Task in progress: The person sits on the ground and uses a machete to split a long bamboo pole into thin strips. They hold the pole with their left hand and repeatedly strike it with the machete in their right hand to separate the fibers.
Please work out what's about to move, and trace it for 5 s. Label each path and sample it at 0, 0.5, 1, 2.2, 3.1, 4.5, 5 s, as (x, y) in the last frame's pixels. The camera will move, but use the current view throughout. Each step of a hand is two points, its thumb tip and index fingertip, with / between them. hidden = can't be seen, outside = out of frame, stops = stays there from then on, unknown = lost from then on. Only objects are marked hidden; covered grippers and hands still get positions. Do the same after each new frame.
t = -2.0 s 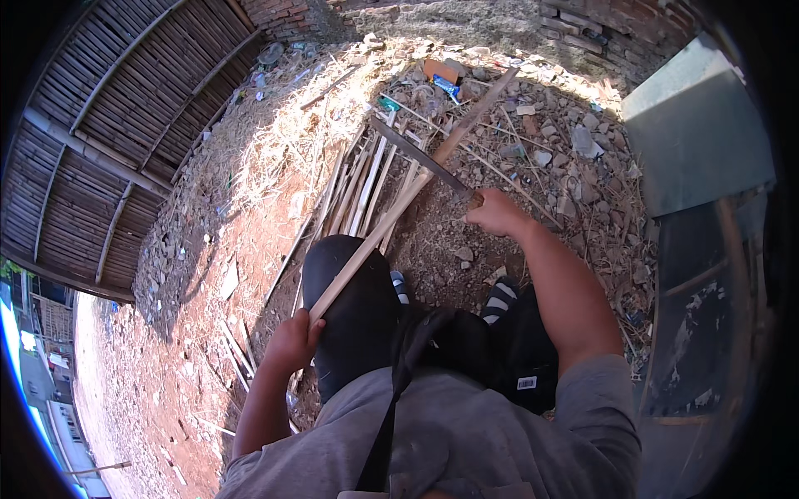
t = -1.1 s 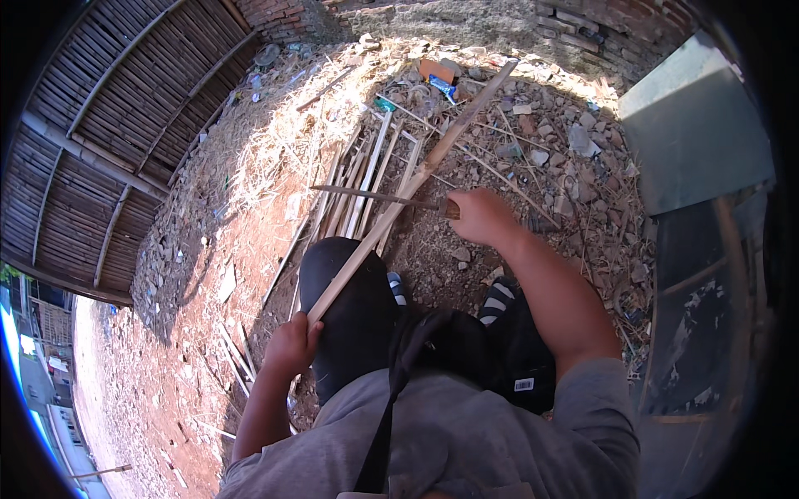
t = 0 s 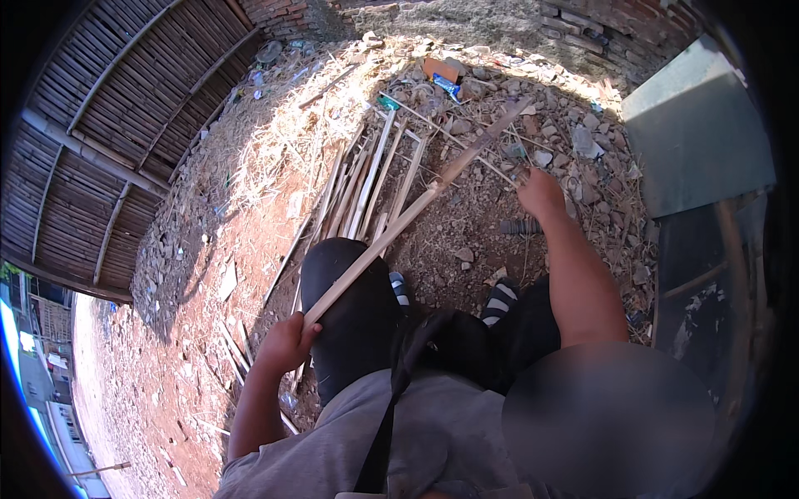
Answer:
machete with wooden handle: (484, 161) (393, 218) (425, 171) (371, 258) (400, 190) (411, 167) (403, 172)
long flat bamboo strip: (422, 202) (412, 193) (412, 191) (420, 191) (405, 180) (397, 181) (390, 186)
left hand: (318, 326)/(301, 332) (322, 329)/(301, 335) (325, 326)/(304, 331) (316, 330)/(310, 343) stops
right hand: (523, 186)/(529, 174) (464, 222)/(466, 211) (482, 203)/(482, 193) (436, 248)/(438, 233) (459, 212)/(462, 198) (450, 215)/(456, 208) (458, 206)/(460, 194)

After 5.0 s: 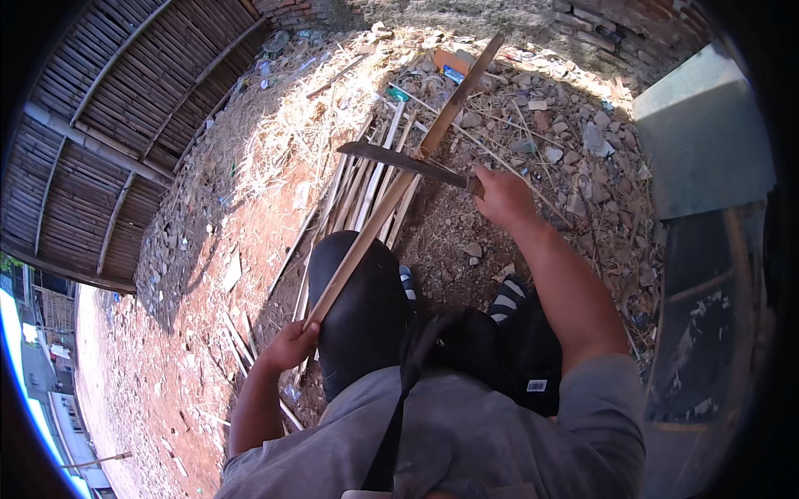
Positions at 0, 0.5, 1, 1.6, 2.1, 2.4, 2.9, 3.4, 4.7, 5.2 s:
machete with wooden handle: (417, 166) (420, 160) (422, 172) (369, 210) (403, 177) (376, 226) (395, 179) (405, 171) (366, 236) (416, 162)
right hand: (472, 202)/(474, 190) (460, 218)/(460, 204) (483, 192)/(484, 176) (440, 231)/(437, 209) (468, 207)/(470, 192) (448, 219)/(443, 201) (462, 204)/(462, 185) (470, 200)/(470, 185) (442, 233)/(439, 216) (462, 219)/(458, 204)

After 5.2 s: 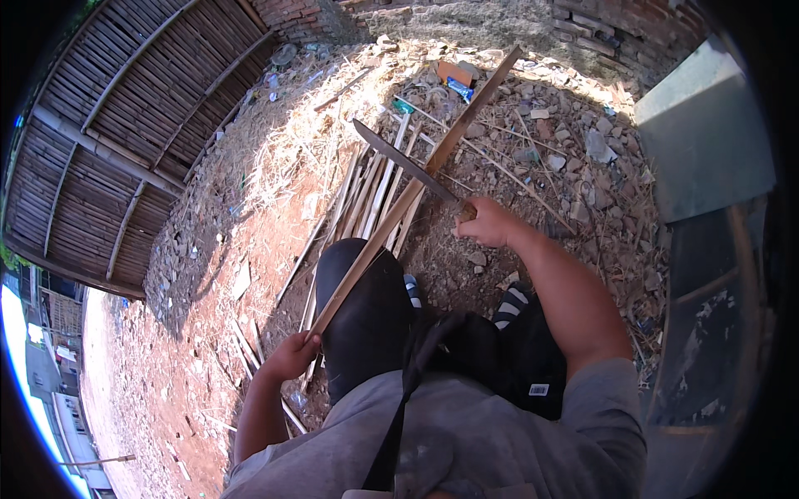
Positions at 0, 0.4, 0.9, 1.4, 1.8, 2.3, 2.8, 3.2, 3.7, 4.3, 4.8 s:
machete with wooden handle: (417, 172) (393, 221) (386, 242) (380, 254) (405, 194) (470, 129) (455, 149) (455, 144) (428, 181) (456, 122) (452, 113)
long flat bamboo strip: (413, 187) (419, 190) (412, 190) (414, 188) (421, 186) (411, 187) (410, 200) (419, 205) (421, 215) (426, 208) (395, 213)
left hand: (320, 339)/(318, 352) (318, 342)/(313, 348) (317, 341)/(315, 354) (319, 337)/(315, 350) (320, 338)/(316, 349) (313, 343)/(309, 353) (304, 349)/(300, 359) (298, 343)/(295, 344) (306, 351)/(297, 359) (307, 362)/(298, 358) (317, 329)/(309, 326)
right hand: (463, 227)/(459, 213) (462, 222)/(463, 205) (459, 217)/(458, 203) (451, 227)/(447, 215) (471, 214)/(471, 198) (508, 184)/(515, 169) (506, 189)/(508, 174) (510, 185)/(511, 169) (490, 206)/(489, 191) (451, 197)/(449, 189) (478, 189)/(480, 171)

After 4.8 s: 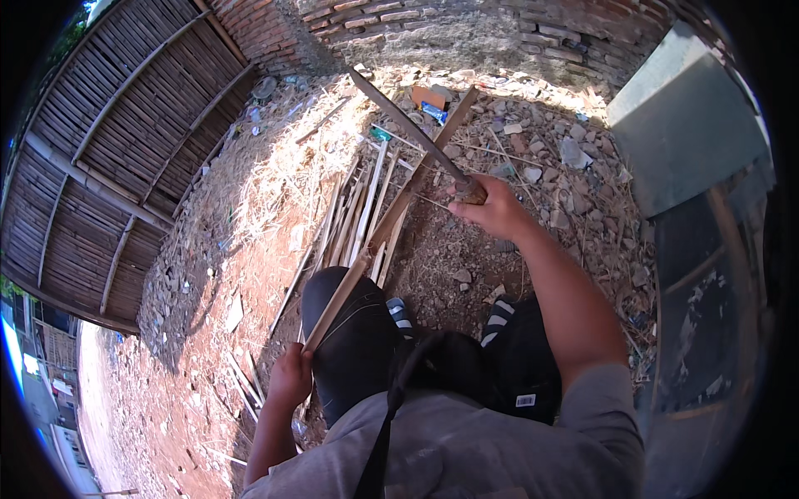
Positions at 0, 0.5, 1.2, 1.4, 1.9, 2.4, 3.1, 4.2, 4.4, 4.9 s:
machete with wooden handle: (422, 138) (416, 208) (383, 253) (419, 203) (429, 198) (437, 192) (418, 205) (411, 223) (458, 174) (457, 167)
long flat bamboo strip: (377, 238) (378, 254) (377, 251) (378, 261) (375, 268) (369, 273) (366, 274) (358, 279) (354, 285) (353, 285)
left hand: (309, 353)/(302, 350) (306, 364)/(299, 374) (308, 362)/(303, 371) (302, 364)/(299, 369) (297, 364)/(291, 373) (290, 367)/(287, 373) (285, 373)/(281, 379) (278, 374)/(274, 382) stops
right hand: (452, 208)/(454, 191) (473, 227)/(471, 214) (446, 244)/(442, 232) (483, 215)/(481, 205) (486, 213)/(483, 203) (492, 213)/(489, 202) (481, 222)/(476, 212) (474, 226)/(468, 214) (503, 207)/(499, 193) (504, 206)/(502, 195)

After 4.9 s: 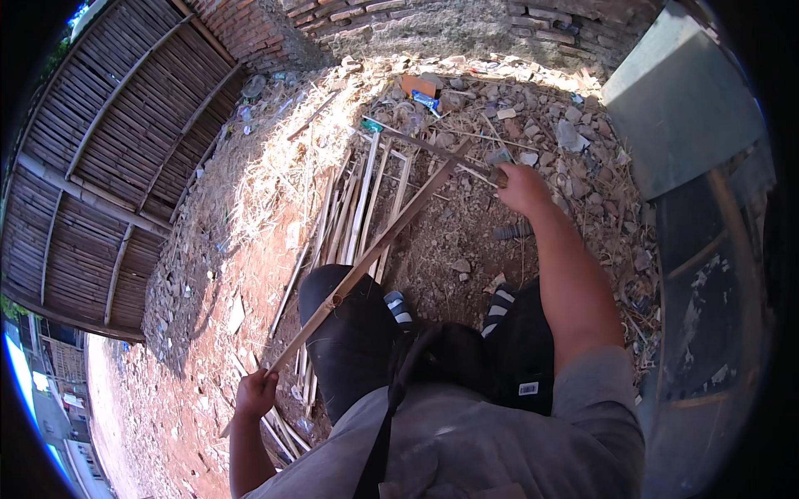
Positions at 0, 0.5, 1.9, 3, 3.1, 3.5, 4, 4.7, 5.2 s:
machete with wooden handle: (449, 156) (462, 149) (415, 157) (401, 196) (378, 244) (383, 224) (377, 251) (482, 125) (400, 222)
long flat bamboo strip: (350, 282) (346, 285) (350, 254) (373, 260) (372, 263) (374, 266) (374, 268) (374, 265) (367, 270)
left hand: (275, 375)/(271, 382) (273, 378)/(269, 387) (307, 364)/(296, 368) (324, 362)/(307, 370) (324, 363)/(307, 370) (326, 364)/(307, 372) (326, 366)/(308, 371) (312, 357)/(300, 358) (310, 358)/(302, 363)
right hand: (499, 194)/(497, 183) (502, 191)/(500, 178) (461, 201)/(469, 184) (457, 224)/(456, 213) (447, 242)/(444, 231) (450, 240)/(446, 227) (448, 239)/(445, 229) (489, 173)/(498, 174) (440, 254)/(446, 247)

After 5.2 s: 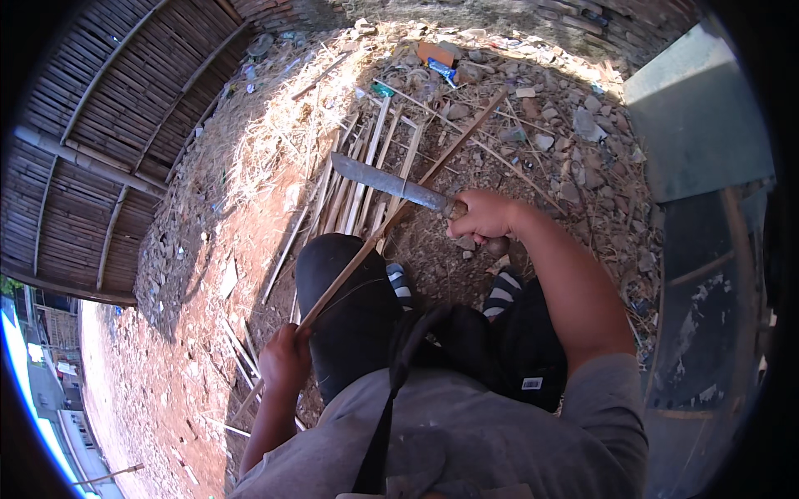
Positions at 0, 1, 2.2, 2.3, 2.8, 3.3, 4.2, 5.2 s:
machete with wooden handle: (412, 192) (394, 204) (424, 164) (394, 205) (393, 155) (405, 182) (400, 218) (369, 259)
long flat bamboo strip: (372, 241) (373, 225) (366, 218) (365, 218) (355, 172) (386, 193) (365, 245) (377, 227)
left hand: (306, 332)/(296, 337) (315, 319)/(305, 330) (318, 318)/(307, 330) (317, 318)/(305, 331) (318, 282)/(306, 297) (343, 283)/(330, 297) (307, 328)/(285, 331) (328, 338)/(306, 344)
right hand: (453, 231)/(459, 225) (437, 243)/(441, 239) (447, 219)/(453, 215) (435, 242)/(441, 236) (454, 199)/(461, 177) (472, 195)/(475, 175) (455, 226)/(459, 217) (435, 248)/(438, 233)

